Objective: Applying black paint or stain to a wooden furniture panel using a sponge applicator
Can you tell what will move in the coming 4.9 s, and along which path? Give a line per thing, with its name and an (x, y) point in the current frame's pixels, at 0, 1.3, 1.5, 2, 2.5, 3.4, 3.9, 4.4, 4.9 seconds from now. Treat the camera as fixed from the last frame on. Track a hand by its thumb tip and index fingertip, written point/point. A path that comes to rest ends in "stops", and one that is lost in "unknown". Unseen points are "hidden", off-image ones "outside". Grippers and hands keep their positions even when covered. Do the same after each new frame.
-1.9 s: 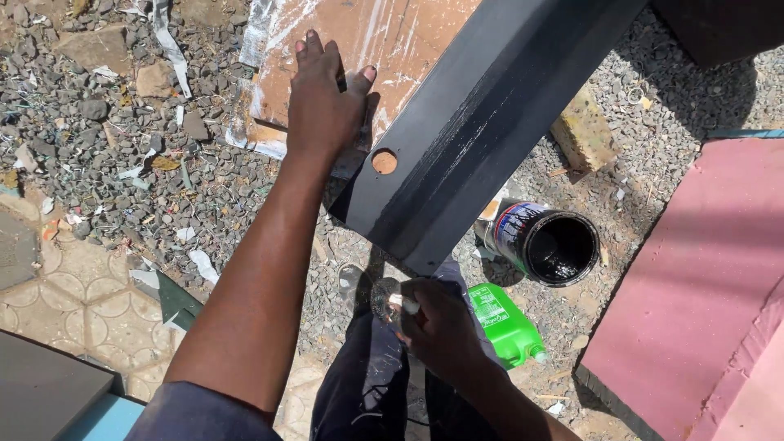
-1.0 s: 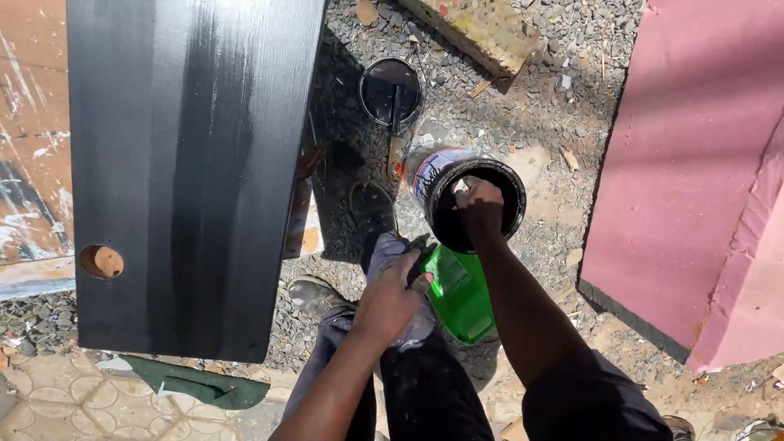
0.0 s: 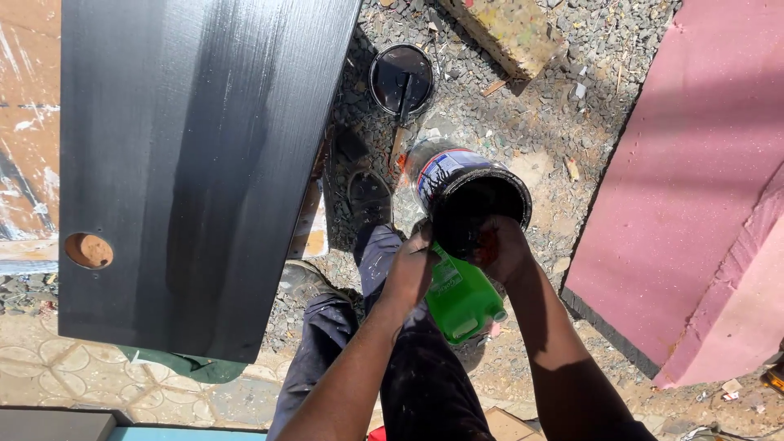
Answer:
sponge applicator with orange end: (478, 239) (463, 195) (466, 206) (470, 234) (473, 204) (468, 233) (482, 223) (483, 225) (513, 216)
left hand: (437, 267)/(434, 244) (425, 253)/(419, 225) (428, 250)/(422, 223) (427, 250)/(425, 221) (426, 255)/(427, 226) (433, 260)/(435, 239) (435, 252)/(435, 222) (432, 252)/(432, 220) (431, 260)/(444, 250)
right hand: (478, 228)/(482, 232) (459, 194)/(466, 192) (471, 204)/(466, 205) (465, 218)/(468, 214) (474, 207)/(471, 214) (473, 228)/(469, 216) (472, 228)/(467, 216) (469, 219)/(469, 216) (515, 198)/(496, 198)

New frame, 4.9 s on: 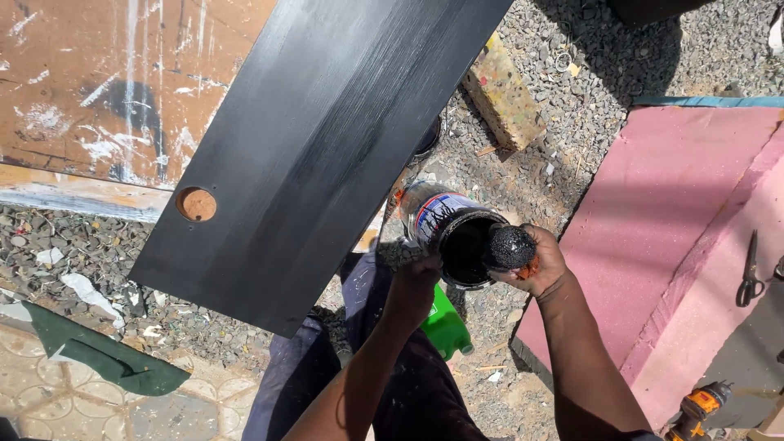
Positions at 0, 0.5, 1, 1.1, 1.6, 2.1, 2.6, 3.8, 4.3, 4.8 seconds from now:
sponge applicator with orange end: (513, 251) (458, 272) (517, 214) (498, 179) (323, 18) outside (237, 202) outside outside (226, 144)
left hand: (431, 282)/(443, 275) (434, 276)/(440, 259) (468, 341)/(466, 343) (377, 243)/(330, 285) (197, 81)/(159, 117) (191, 58)/(147, 104) (204, 63)/(165, 105) outside/(143, 97) outside/(149, 100) outside/(136, 102)
right hand: (517, 237)/(501, 235) (467, 275)/(469, 267) (534, 211)/(522, 203) (510, 184)/(495, 149) (305, 9)/outside outside (218, 205)/(237, 203) outside outside (216, 142)/(242, 132)

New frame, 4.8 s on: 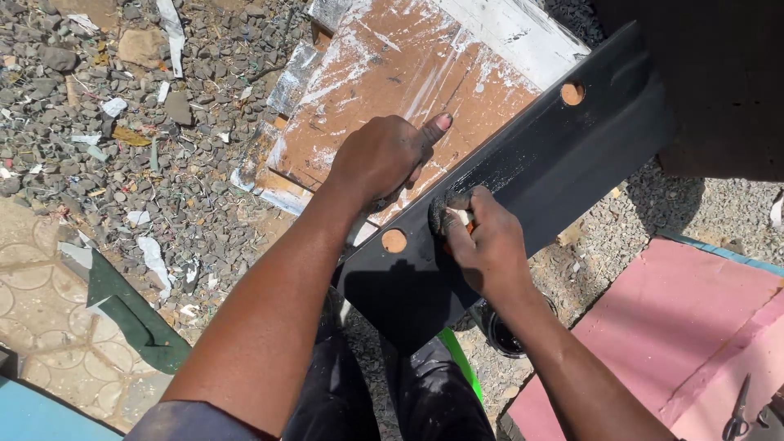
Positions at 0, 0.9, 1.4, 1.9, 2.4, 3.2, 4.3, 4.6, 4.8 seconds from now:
sponge applicator with orange end: (453, 217) (377, 274) (465, 236) (488, 215) (388, 307) (342, 312) (520, 318) (504, 302) (500, 300)
left hand: (449, 113)/(417, 177) (269, 280)/(351, 286) (296, 299)/(366, 294) (298, 306)/(358, 300) (310, 308)/(377, 306) (346, 326)/(391, 348) (460, 344)/(457, 346) (489, 335)/(479, 329) (498, 329)/(487, 326)
right hand: (451, 215)/(465, 211) (372, 276)/(380, 271) (469, 233)/(466, 232) (495, 216)/(502, 218) (384, 305)/(393, 294) (345, 333)/(356, 331) (524, 319)/(525, 312) (506, 305)/(504, 299) (500, 302)/(499, 296)

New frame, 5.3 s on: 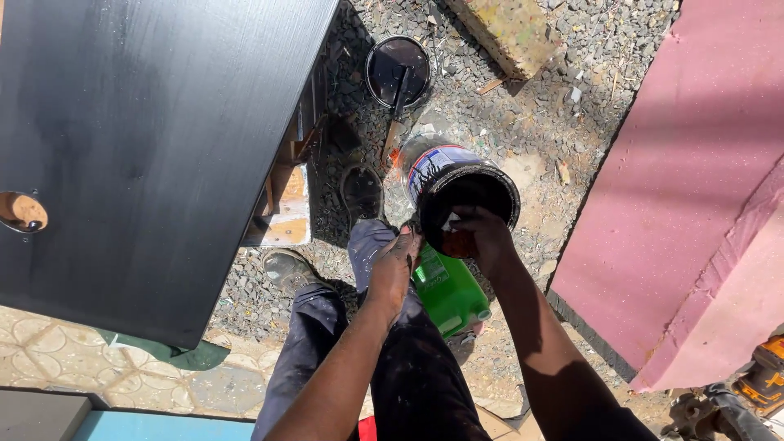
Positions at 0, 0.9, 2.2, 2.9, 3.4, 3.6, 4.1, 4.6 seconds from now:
sponge applicator with orange end: (456, 230) (463, 230) (456, 192) (466, 229) (469, 224) (469, 226) (433, 232) (260, 179)
left hand: (400, 236)/(406, 235) (400, 234)/(418, 227) (386, 231)/(395, 229) (380, 228)/(397, 228) (385, 226)/(408, 230) (388, 221)/(412, 223) (393, 273)/(399, 301) outside
right hand: (449, 217)/(456, 207) (466, 221)/(461, 212) (460, 204)/(463, 194) (454, 218)/(463, 205) (464, 230)/(452, 219) (459, 210)/(458, 213) (446, 227)/(429, 200) (252, 182)/(266, 130)

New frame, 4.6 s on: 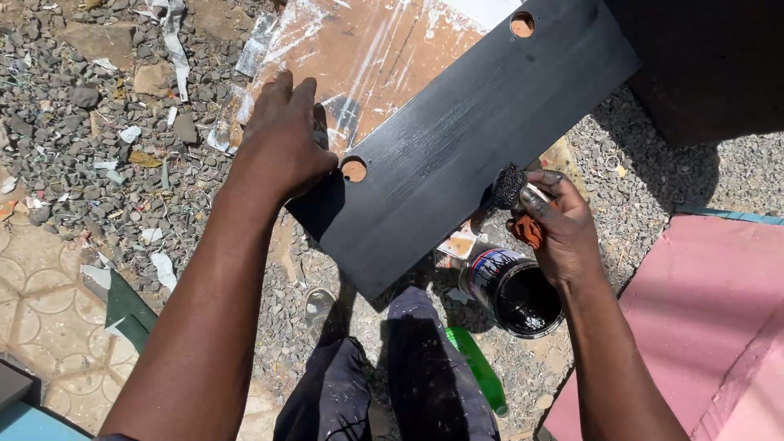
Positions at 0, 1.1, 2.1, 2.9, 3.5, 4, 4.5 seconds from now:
sponge applicator with orange end: (518, 200) (490, 184) (407, 251) (548, 105) (601, 44) (351, 268) (423, 180)
left hand: (334, 167)/(307, 78) (334, 151)/(296, 81) (340, 152)/(295, 83) (338, 153)/(297, 79) (354, 173)/(298, 83) (346, 157)/(298, 85) (326, 144)/(294, 83)
right hand: (522, 198)/(533, 178) (488, 188)/(489, 184) (400, 254)/(426, 279) (556, 109)/(560, 98) (609, 34)/(614, 38) (352, 283)/(367, 264) (424, 185)/(434, 179)

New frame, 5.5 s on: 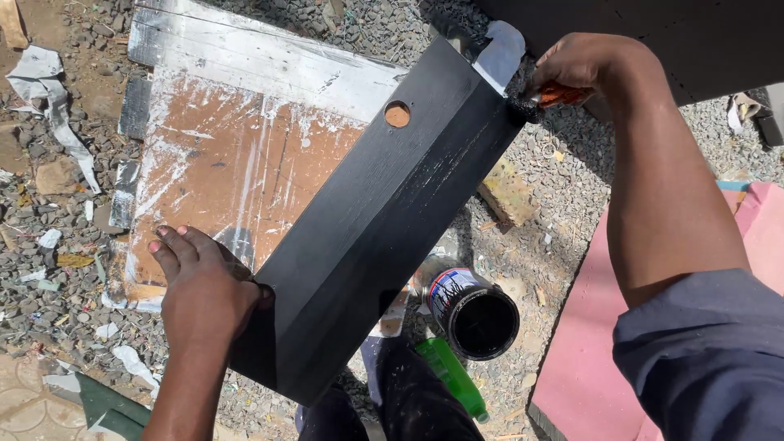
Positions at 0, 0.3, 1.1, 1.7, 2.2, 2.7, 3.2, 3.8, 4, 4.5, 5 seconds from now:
sponge applicator with orange end: (537, 100) (556, 136) (441, 27) (535, 93) (522, 251) (489, 342) (477, 316) (475, 315) (485, 338) (538, 345) (484, 343)
left hand: (264, 292)/(183, 227) (270, 293)/(181, 225) (263, 291)/(190, 228) (245, 298)/(192, 229) (266, 294)/(205, 237) (403, 419)/(407, 404) (412, 395)/(422, 357) (454, 377)/(440, 396) (456, 374)/(456, 371) (485, 330)/(457, 307) (439, 354)/(431, 370)
right hand: (526, 87)/(528, 95) (560, 132)/(555, 122) (436, 6)/(460, 11) (530, 87)/(539, 92) (528, 243)/(519, 232) (491, 343)/(495, 327) (475, 316)/(479, 326) (477, 318)/(476, 313) (493, 333)/(491, 338) (539, 338)/(536, 344) (480, 345)/(488, 334)

